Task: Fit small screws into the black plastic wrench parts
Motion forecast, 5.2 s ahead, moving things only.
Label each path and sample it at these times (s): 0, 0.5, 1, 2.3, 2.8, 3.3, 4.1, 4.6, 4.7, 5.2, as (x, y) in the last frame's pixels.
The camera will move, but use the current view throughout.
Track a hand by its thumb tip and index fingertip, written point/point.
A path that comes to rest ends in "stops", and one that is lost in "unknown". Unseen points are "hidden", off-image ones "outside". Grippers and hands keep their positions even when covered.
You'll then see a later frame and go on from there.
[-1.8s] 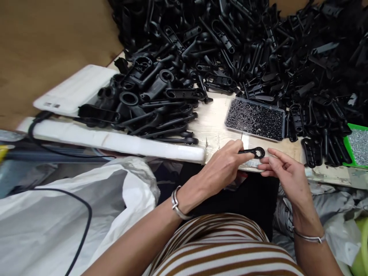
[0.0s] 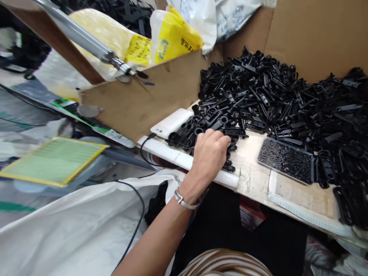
black plastic wrench part: hidden hidden hidden (318, 172) (324, 182) (318, 183) (289, 182) (288, 193) (285, 191) (288, 187)
bunch of black plastic wrench parts: (227, 146) (226, 148) (234, 154) (239, 152) (239, 152) (236, 149) (238, 142) stops
left hand: (229, 141)/(229, 146) (238, 142)/(239, 137) (245, 155)/(249, 154) (247, 130)/(245, 134) (251, 127)/(247, 130) (232, 128)/(231, 134) (274, 182)/(276, 180) (278, 193)/(294, 196) (280, 193)/(292, 195) (278, 188)/(285, 187)

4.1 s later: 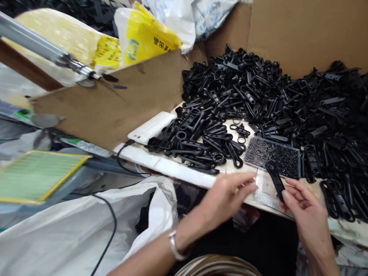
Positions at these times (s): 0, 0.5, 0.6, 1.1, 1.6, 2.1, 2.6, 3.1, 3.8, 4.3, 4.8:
black plastic wrench part: (277, 180) (275, 192) (273, 190) (276, 186) (273, 186) (273, 186) (273, 186) (273, 186) (273, 186) stops
small screw: hidden hidden hidden hidden hidden hidden (282, 168) (279, 177) (281, 181) (292, 185) (288, 192)
left hand: (257, 183)/(260, 181) (264, 194)/(281, 196) (266, 193)/(279, 194) (265, 187)/(273, 186) (263, 160)/(262, 167) (261, 156)/(264, 161) (276, 168)/(274, 165) (283, 181)/(276, 173) (283, 186)/(279, 183) (265, 187)/(271, 186) (262, 192)/(268, 191)
right hand: (283, 191)/(284, 181) (289, 194)/(291, 179) (286, 193)/(285, 184) (300, 183)/(295, 180) (281, 163)/(281, 166) (286, 163)/(283, 166) (283, 171)/(283, 167) (281, 180)/(281, 180) (284, 186)/(280, 184) (295, 188)/(291, 190) (294, 196)/(288, 199)

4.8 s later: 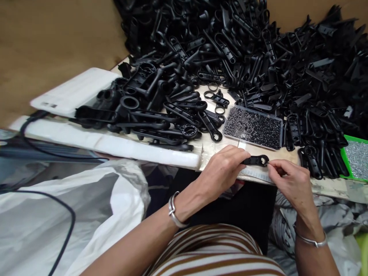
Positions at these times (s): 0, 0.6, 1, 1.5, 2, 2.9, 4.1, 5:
black plastic wrench part: (255, 160) (262, 161) (265, 161) (265, 160) (266, 158) (259, 161) (267, 160) (267, 158)
left hand: (242, 165)/(248, 163) (257, 158)/(259, 163) (257, 161)/(257, 167) (256, 161)/(259, 168) (259, 161)/(262, 167) (254, 165)/(261, 163) (258, 161)/(262, 166) (264, 158)/(263, 164)

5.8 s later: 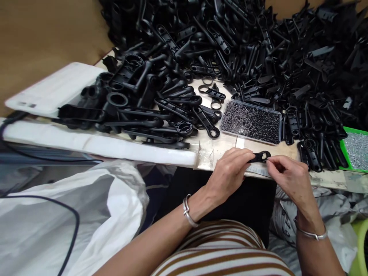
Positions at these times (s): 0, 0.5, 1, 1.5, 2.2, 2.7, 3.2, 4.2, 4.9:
black plastic wrench part: (259, 157) (258, 156) (257, 156) (258, 155) (265, 157) (264, 158) (261, 160) (305, 138) hidden
left hand: (250, 161)/(256, 160) (249, 160)/(255, 157) (249, 161)/(255, 158) (250, 160)/(256, 158) (255, 165)/(260, 166) (255, 168)/(259, 166) (250, 172)/(267, 166) (245, 164)/(255, 156) (198, 143)/(203, 148)
right hand: (271, 163)/(268, 165) (267, 159)/(264, 165) (265, 160)/(261, 164) (265, 159)/(264, 167) (268, 161)/(277, 147) (271, 161)/(268, 148) (271, 159)/(268, 153) (309, 126)/(307, 113) (274, 105)/(270, 101)

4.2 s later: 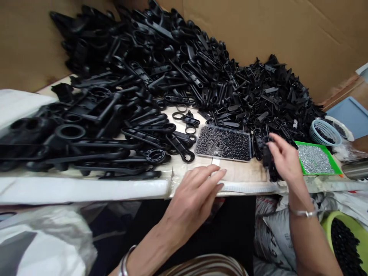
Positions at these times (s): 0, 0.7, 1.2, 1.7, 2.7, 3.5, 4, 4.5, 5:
black plastic wrench part: hidden hidden (177, 154) (212, 178) (223, 171) (221, 170) (221, 170) (221, 170) (227, 172)
bunch of black plastic wrench parts: (164, 135) (164, 135) (164, 135) (164, 135) (169, 158) (173, 152) (171, 151) (167, 146) (165, 147)
black plastic part with thin ring: (186, 119) (186, 119) (186, 119) (186, 119) (186, 119) (183, 117) (186, 97) hidden hidden
left hand: (218, 184)/(226, 175) (169, 171)/(174, 176) (157, 181)/(164, 181) (187, 183)/(201, 175) (187, 176)/(190, 162) (192, 160)/(183, 156) (192, 158)/(185, 154) (200, 165)/(199, 160) (217, 177)/(215, 180)
right hand: (268, 144)/(266, 134) (239, 130)/(237, 126) (192, 170)/(188, 173) (226, 196)/(217, 199) (241, 181)/(230, 181) (190, 127)/(187, 115) (193, 101)/(187, 89) (234, 120)/(230, 115) (254, 179)/(249, 178)

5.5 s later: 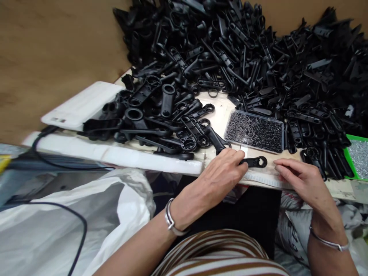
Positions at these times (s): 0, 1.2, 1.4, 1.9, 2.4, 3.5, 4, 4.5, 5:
small screw: hidden hidden (265, 138) (268, 146) (269, 150) hidden (263, 159) (261, 165) (261, 168)
left hand: (242, 171)/(238, 176) (234, 133)/(235, 142) (235, 135)/(236, 143) (261, 146)/(259, 150) (269, 150)/(264, 157) (248, 161)/(253, 163) (253, 164)/(256, 156) (256, 167)/(260, 162) (258, 170)/(261, 165)
right hand: (279, 166)/(273, 164) (264, 137)/(262, 140) (265, 137)/(264, 139) (270, 145)/(269, 148) (270, 148)/(269, 158) (275, 138)/(271, 141) (266, 161)/(264, 161) (266, 170)/(265, 166) (264, 171)/(266, 163)

